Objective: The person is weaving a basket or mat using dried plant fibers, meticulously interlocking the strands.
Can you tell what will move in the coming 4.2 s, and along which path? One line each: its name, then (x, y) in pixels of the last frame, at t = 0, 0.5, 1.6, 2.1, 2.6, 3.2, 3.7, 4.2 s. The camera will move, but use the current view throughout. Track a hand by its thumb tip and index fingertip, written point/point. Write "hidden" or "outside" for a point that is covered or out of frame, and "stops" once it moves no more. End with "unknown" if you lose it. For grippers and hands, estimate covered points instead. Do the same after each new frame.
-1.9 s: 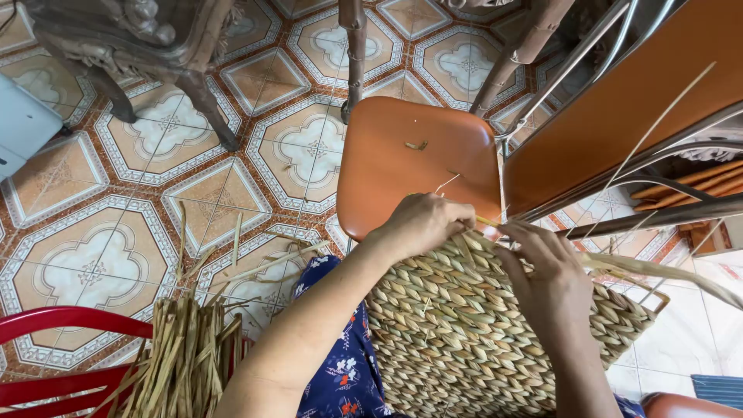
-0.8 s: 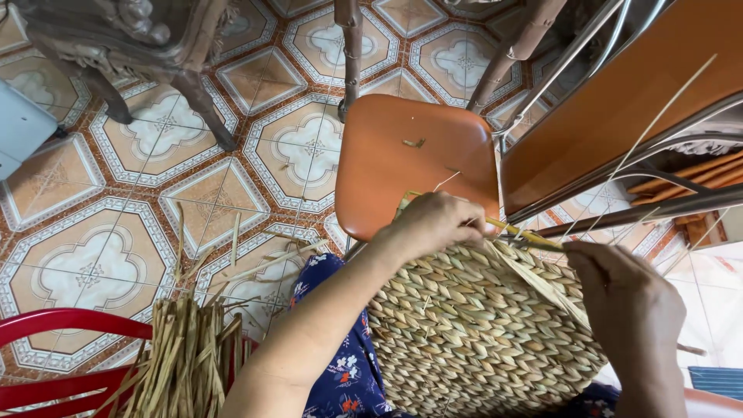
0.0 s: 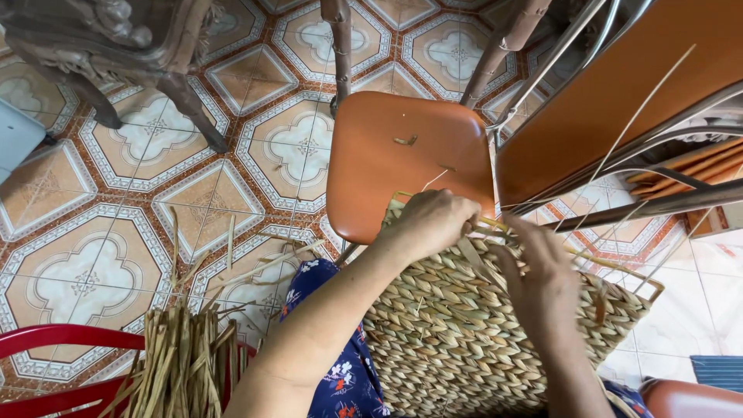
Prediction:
left hand: (463, 223)/(467, 226) (470, 215)/(478, 203) (472, 226)/(470, 216) (471, 229)/(480, 227) (485, 213)/(489, 212) (504, 241)/(503, 233) (495, 228)/(496, 227) (495, 230)/(503, 225)
right hand: (496, 246)/(504, 225) (519, 255)/(535, 256) (498, 241)/(504, 217) (496, 252)/(504, 236) (527, 265)/(549, 268) (539, 255)/(532, 237) (520, 253)/(519, 241) (529, 268)/(542, 274)

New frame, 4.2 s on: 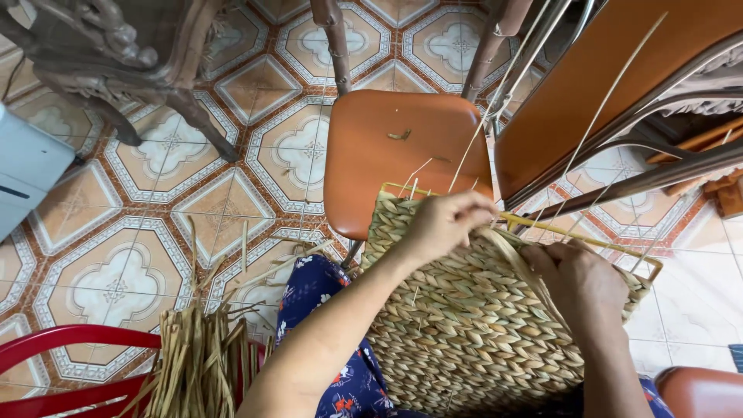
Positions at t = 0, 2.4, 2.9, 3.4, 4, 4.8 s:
woven fiber panel on yellow wire frame: (478, 311) hidden (491, 327) (482, 335) (484, 325) (484, 326)
long dried fiber strand: hidden (234, 316) (472, 334) (561, 275) (644, 351) (643, 349)
left hand: (488, 216)/(497, 211) (237, 329)/(242, 321) (481, 348)/(492, 328) (503, 236)/(502, 220) (494, 257)/(496, 250) (492, 259)/(496, 253)

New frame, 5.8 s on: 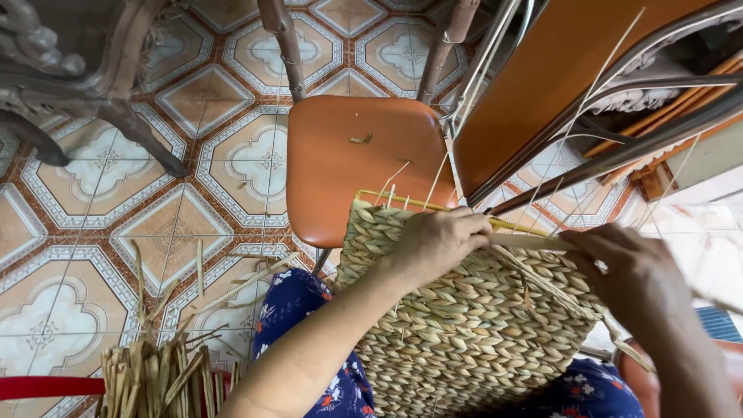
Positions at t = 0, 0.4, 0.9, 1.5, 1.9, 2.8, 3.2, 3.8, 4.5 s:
woven fiber panel on yellow wire frame: (455, 313) (461, 310) (456, 316) (457, 299) (452, 286) (448, 281) (447, 282) (455, 285) (466, 283)
long dried fiber strand: (592, 247) (621, 300) (553, 316) (513, 253) (509, 257) (483, 245) (476, 241) (509, 234) (620, 243)
left hand: (490, 248)/(486, 233) (479, 250)/(483, 240) (472, 255)/(476, 248) (466, 253)/(467, 249) (469, 257)/(467, 253) (470, 262)/(462, 252) (465, 259)/(467, 241) (482, 233)/(466, 239) (471, 226)/(462, 219)
right hand: (575, 256)/(571, 238) (667, 305)/(662, 291) (546, 276)/(552, 265) (603, 196)/(594, 196) (507, 236)/(481, 221) (491, 239)/(481, 235) (497, 246)/(478, 237) (528, 249)/(514, 242) (514, 240)/(518, 244)

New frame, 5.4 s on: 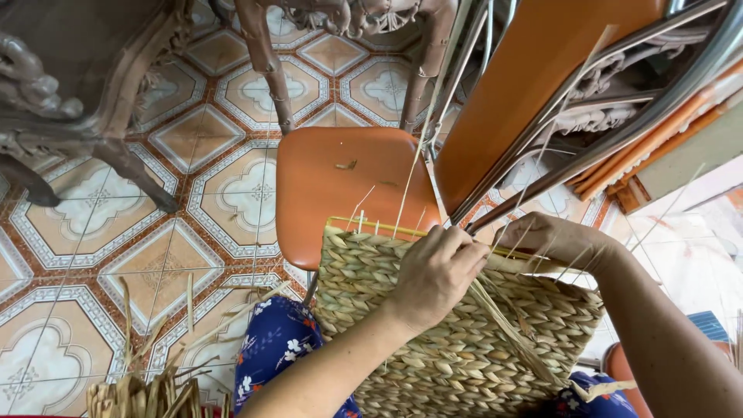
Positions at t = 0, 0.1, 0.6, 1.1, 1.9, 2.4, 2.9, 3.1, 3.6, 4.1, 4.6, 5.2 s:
long dried fiber strand: (522, 265) (525, 270) (528, 266) (567, 254) (513, 251) (549, 252) (514, 244) (357, 218) (605, 307) (574, 318) (587, 332) (580, 316)
left hand: (484, 261)/(482, 251) (487, 266)/(486, 249) (488, 276)/(488, 263) (470, 246)/(479, 242) (492, 248)/(496, 249) (470, 248)/(470, 223) (454, 256)/(449, 242) (358, 196)/(374, 206) (532, 279)/(536, 258) (450, 253)/(459, 244) (464, 273)/(499, 255) (460, 258)/(478, 243)
right hand: (519, 267)/(501, 242) (512, 265)/(494, 241) (510, 203)/(499, 206) (633, 230)/(616, 224) (493, 223)/(480, 227) (714, 257)/(684, 251) (495, 313)/(509, 279) (494, 314)/(497, 291) (532, 283)/(525, 272) (553, 304)/(538, 288) (527, 325)/(529, 297) (495, 267)/(497, 238)

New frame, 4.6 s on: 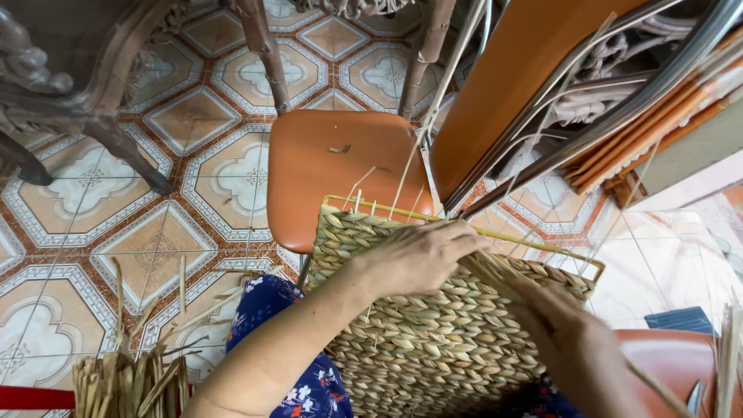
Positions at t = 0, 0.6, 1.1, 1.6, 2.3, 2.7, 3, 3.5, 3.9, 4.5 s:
woven fiber panel on yellow wire frame: (435, 318) (429, 321) (430, 315) (428, 314) (422, 322) (419, 327) (413, 328) (417, 328) stops
long dried fiber strand: (569, 319) (563, 304) (509, 328) (503, 325) (600, 280) (596, 247) (589, 263) (594, 280) (572, 297) (601, 273)
left hand: (452, 260)/(487, 243) (448, 245)/(467, 231) (465, 233)/(474, 232) (484, 237)/(481, 235) (481, 260)/(484, 251) (466, 241)/(466, 240) (458, 244)/(466, 242) (464, 244)/(468, 238) (458, 252)/(455, 231) (469, 245)/(460, 240)
right hand: (510, 311)/(514, 285) (482, 254)/(485, 226) (547, 303)/(543, 285) (527, 280)/(543, 277) (538, 267)/(528, 245) (477, 266)/(479, 257) (518, 271)/(531, 251) (531, 287)/(542, 284) (487, 292)/(512, 268) (506, 269)/(502, 251)

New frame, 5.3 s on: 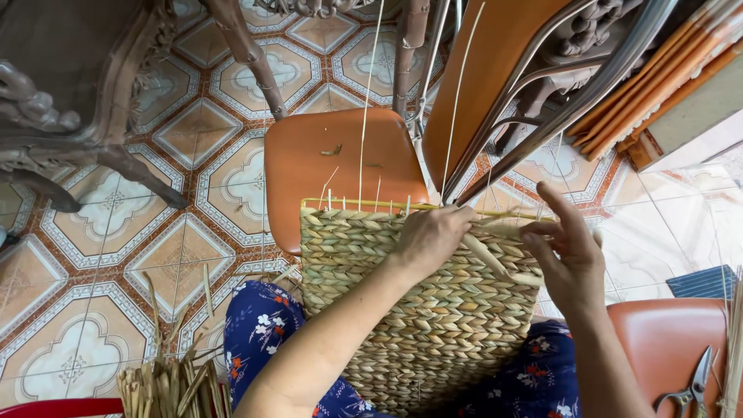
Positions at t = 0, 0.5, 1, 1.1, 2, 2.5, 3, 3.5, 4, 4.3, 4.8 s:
long dried fiber strand: (493, 260) (498, 261) (506, 242) (506, 236) (517, 204) (611, 233) (571, 206) (566, 268) (581, 255) (563, 256) (554, 225)
left hand: (466, 218)/(470, 219) (468, 219)/(468, 210) (477, 231)/(475, 225) (485, 246)/(483, 232) (469, 218)/(466, 216) (463, 222)/(468, 221) (481, 221)/(479, 220) (485, 220)/(487, 219) (485, 215)/(479, 210) (497, 239)/(497, 233) (479, 226)/(484, 219)
right hand: (522, 237)/(532, 199) (508, 238)/(525, 235) (516, 255)/(518, 236) (521, 235)/(526, 227) (517, 246)/(520, 214) (575, 237)/(573, 224) (508, 237)/(501, 231) (528, 236)/(545, 237) (498, 264)/(513, 252) (523, 235)/(523, 229) (513, 225)/(520, 200)

